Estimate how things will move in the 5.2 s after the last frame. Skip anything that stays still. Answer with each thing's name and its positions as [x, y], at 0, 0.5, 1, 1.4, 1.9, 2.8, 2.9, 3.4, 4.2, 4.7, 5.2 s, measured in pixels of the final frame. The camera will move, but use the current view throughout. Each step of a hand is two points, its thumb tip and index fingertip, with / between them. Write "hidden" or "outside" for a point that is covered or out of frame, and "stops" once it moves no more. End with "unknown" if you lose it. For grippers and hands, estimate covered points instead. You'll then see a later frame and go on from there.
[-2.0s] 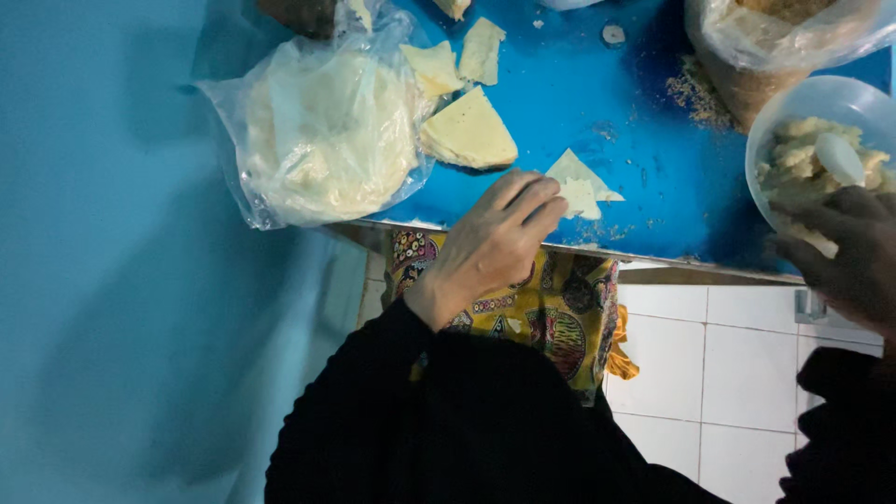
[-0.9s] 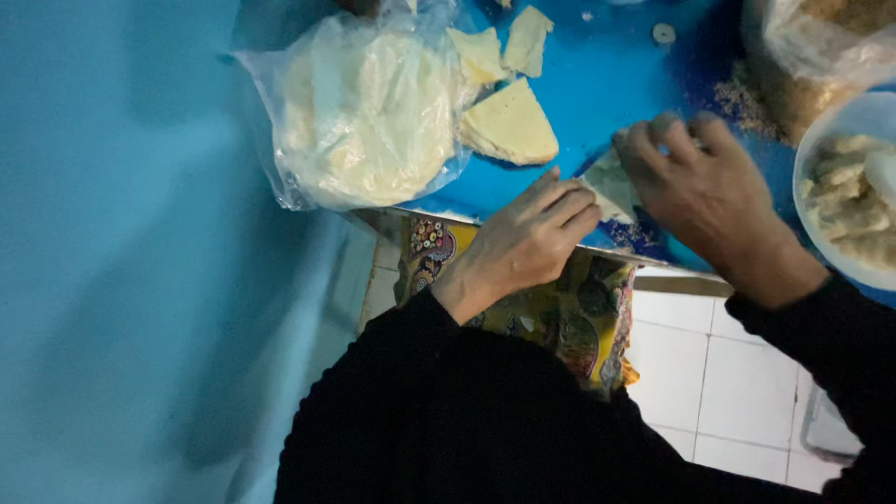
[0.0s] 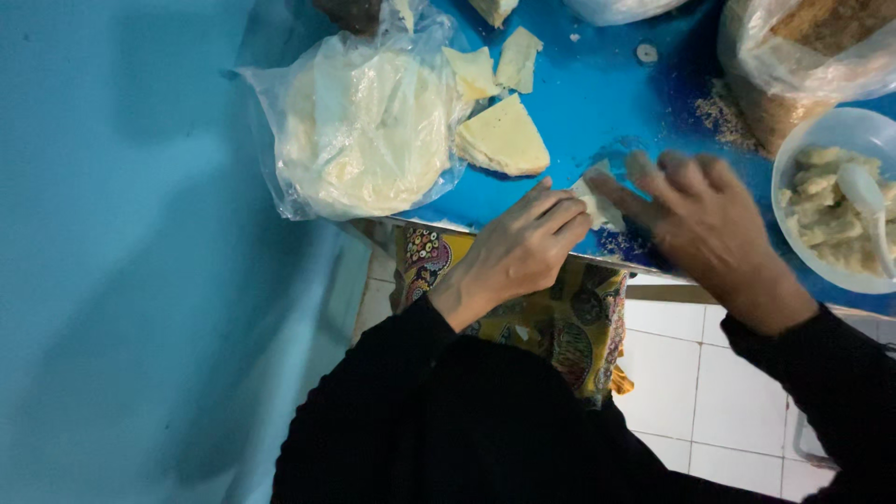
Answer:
pale triangular pastry wrapper with patch: [598, 199] [598, 199] [598, 199] [598, 199] [594, 188] [606, 198] [605, 198] [608, 192] [600, 184] [605, 182] [602, 174]
left hand: [572, 234]/[583, 223] [574, 233]/[581, 220] [569, 228]/[579, 218] [561, 207]/[562, 187] [577, 207]/[559, 195] [580, 208]/[582, 192] [579, 214]/[588, 195] [576, 212]/[588, 204] [582, 214]/[588, 198] [585, 183]/[584, 182] [579, 198]/[588, 189]
right hand: [646, 194]/[603, 165] [721, 164]/[703, 137] [770, 1]/[785, 6] [791, 26]/[819, 10] [596, 203]/[600, 191] [644, 204]/[651, 185] [641, 203]/[644, 182] [614, 235]/[631, 185] [614, 188]/[619, 146] [620, 192]/[625, 154] [615, 193]/[624, 130]

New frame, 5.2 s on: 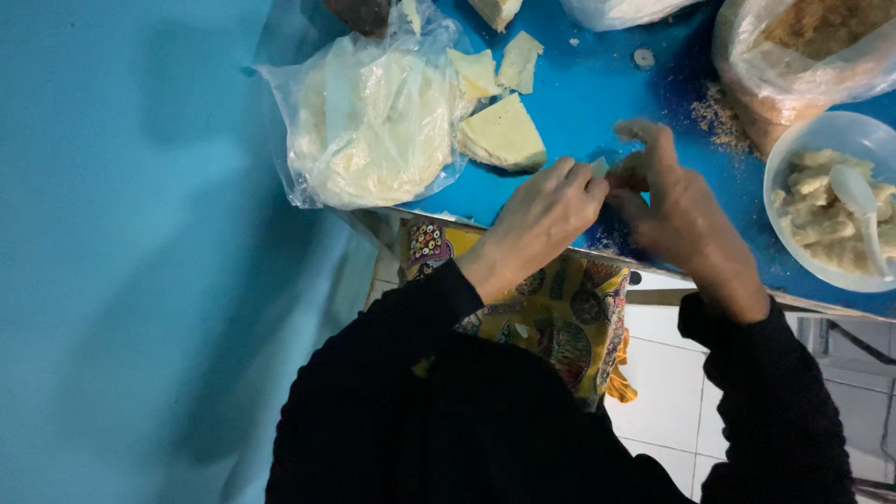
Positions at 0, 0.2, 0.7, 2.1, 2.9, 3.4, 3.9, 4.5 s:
pale triangular pastry wrapper: hidden hidden hidden hidden [511, 136] [662, 88] [599, 197] [588, 204]
left hand: [579, 199]/[588, 190] [582, 188]/[582, 190] [577, 197]/[586, 181] [505, 112]/[517, 70] [479, 128]/[484, 97] [497, 131]/[507, 119] [576, 246]/[575, 216] [568, 239]/[566, 222]
right hand: [613, 194]/[622, 132] [616, 197]/[618, 128] [615, 201]/[622, 132] [640, 120]/[652, 56] [538, 144]/[541, 72] [667, 82]/[693, 32] [657, 204]/[630, 153] [633, 199]/[582, 166]

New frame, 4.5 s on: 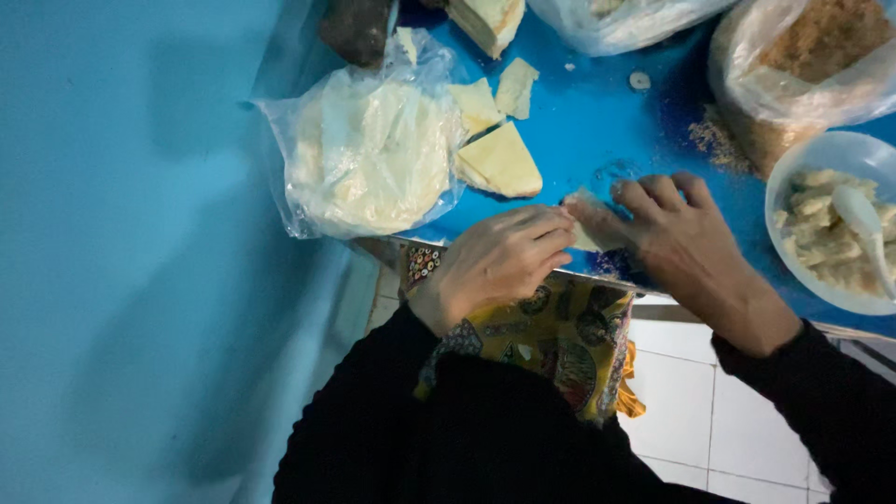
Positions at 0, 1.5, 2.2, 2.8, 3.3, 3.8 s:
left hand: [569, 260]/[566, 244] [555, 225]/[544, 219] [558, 227]/[545, 229] [563, 233]/[571, 224] [576, 250]/[588, 235] [570, 222]/[577, 218]
right hand: [633, 219]/[581, 187] [781, 61]/[812, 58] [608, 254]/[606, 225] [635, 218]/[640, 195] [614, 233]/[619, 199] [600, 228]/[599, 182]

